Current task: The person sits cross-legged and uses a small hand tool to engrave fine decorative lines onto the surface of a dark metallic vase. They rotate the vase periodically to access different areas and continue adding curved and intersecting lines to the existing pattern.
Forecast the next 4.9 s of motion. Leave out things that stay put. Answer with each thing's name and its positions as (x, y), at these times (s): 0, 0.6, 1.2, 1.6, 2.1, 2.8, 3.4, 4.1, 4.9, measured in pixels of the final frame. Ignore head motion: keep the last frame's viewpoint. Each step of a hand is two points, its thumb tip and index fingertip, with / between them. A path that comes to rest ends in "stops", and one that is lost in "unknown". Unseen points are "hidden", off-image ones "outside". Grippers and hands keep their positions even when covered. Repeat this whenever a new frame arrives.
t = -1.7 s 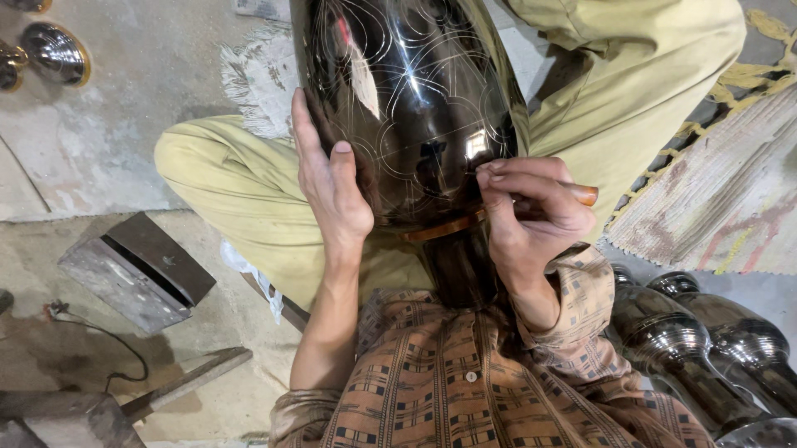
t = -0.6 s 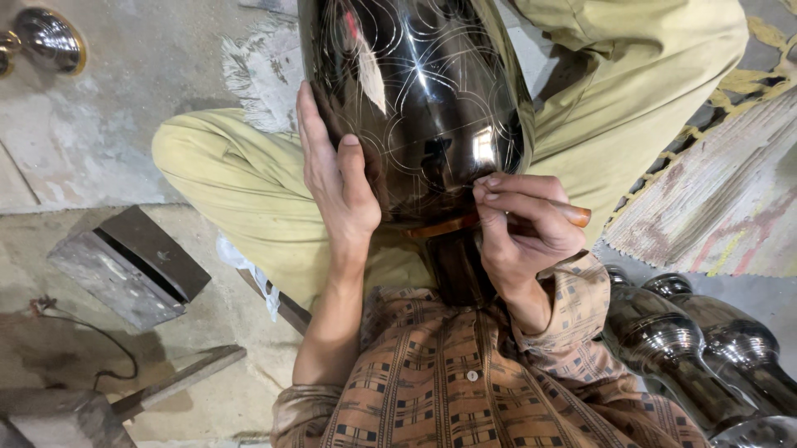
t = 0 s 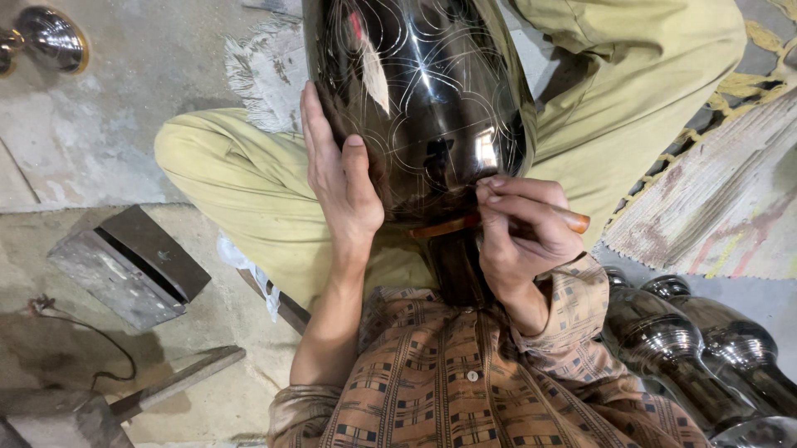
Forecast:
dark metallic vase with engraved lines: (420, 102) (421, 102) (419, 91) (426, 91) (430, 88) (419, 82) (401, 82) (389, 44) (386, 44)
engraving tool with orange wooden handle: (548, 212) (543, 215) (617, 69) (560, 34) (572, 48) (587, 78) (531, 60) (545, 47) (537, 52)
left hand: (348, 138)/(305, 87) (350, 139)/(304, 86) (352, 139)/(305, 86) (326, 133)/(306, 88) (330, 144)/(328, 93) (330, 160)/(299, 96) (381, 148)/(320, 84) (381, 136)/(326, 77) (384, 135)/(327, 78)
right hand: (478, 190)/(489, 197) (474, 196)/(482, 203) (572, 60)/(568, 71) (523, 18)/(536, 61) (534, 35)/(547, 82) (543, 86)/(542, 54) (470, 76)/(485, 28) (474, 53)/(482, 35) (473, 60)/(473, 46)

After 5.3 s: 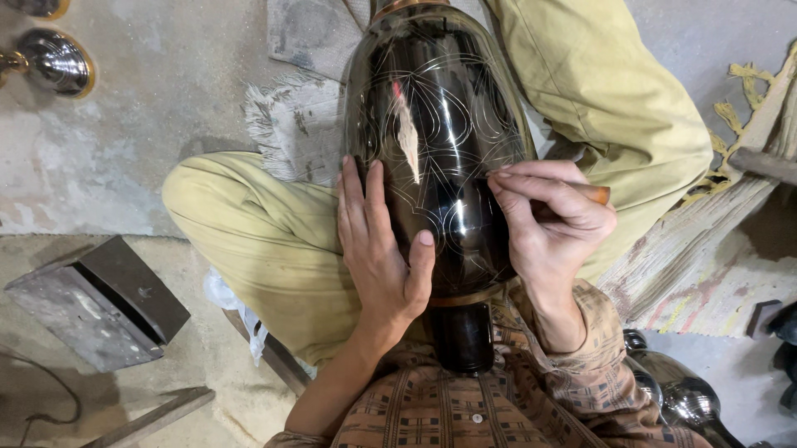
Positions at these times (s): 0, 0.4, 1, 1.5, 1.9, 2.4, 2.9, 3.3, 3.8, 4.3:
dark metallic vase with engraved lines: (436, 151) (433, 153) (431, 153) (430, 154) (431, 153) (434, 157) (440, 158) (459, 168) (472, 167) (470, 165)
engraving tool with orange wooden handle: (558, 189) (553, 195) (550, 195) (546, 196) (544, 196) (545, 196) (549, 196) (561, 137) stops
left hand: (426, 230)/(373, 166) (425, 229)/(372, 164) (424, 230)/(372, 165) (423, 230)/(371, 165) (425, 229)/(370, 164) (425, 230)/(372, 165) (428, 233)/(374, 165) (434, 244)/(377, 173) (443, 245)/(380, 175) (442, 244)/(378, 172)
right hand: (498, 180)/(504, 177) (493, 184)/(498, 183) (488, 186)/(494, 184) (486, 189)/(489, 192) (485, 194)/(487, 195) (485, 197)/(490, 199) (493, 205)/(495, 208) (512, 162)/(518, 156) (506, 167)/(512, 165) (506, 167)/(512, 167)

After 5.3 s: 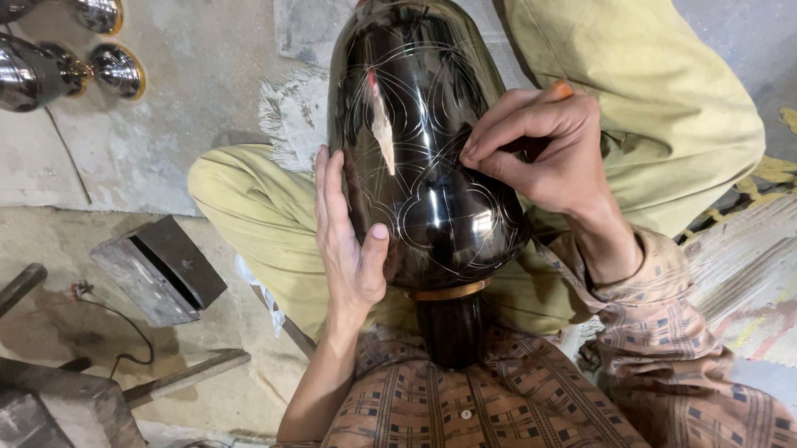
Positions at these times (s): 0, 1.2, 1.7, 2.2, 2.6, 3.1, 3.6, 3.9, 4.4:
dark metallic vase with engraved lines: (423, 146) (429, 145) (429, 143) (431, 142) (432, 143) (427, 149) (413, 160) (404, 162) (406, 159)
engraving tool with orange wooden handle: (526, 119) (539, 139) (547, 150) (553, 160) (554, 168) (554, 169) (515, 234) (505, 231) (507, 234)
left hand: (382, 224)/(331, 154) (385, 216)/(375, 149) (387, 214)/(378, 147) (389, 214)/(379, 145) (390, 214)/(380, 145) (384, 217)/(377, 148) (378, 218)/(372, 145) stops
right hand: (476, 155)/(475, 154) (490, 162)/(489, 161) (491, 169)/(494, 163) (496, 172)/(500, 167) (497, 177)/(502, 174) (499, 179)/(506, 175) (461, 237)/(455, 238) (451, 233)/(445, 235) (447, 235)/(446, 238)

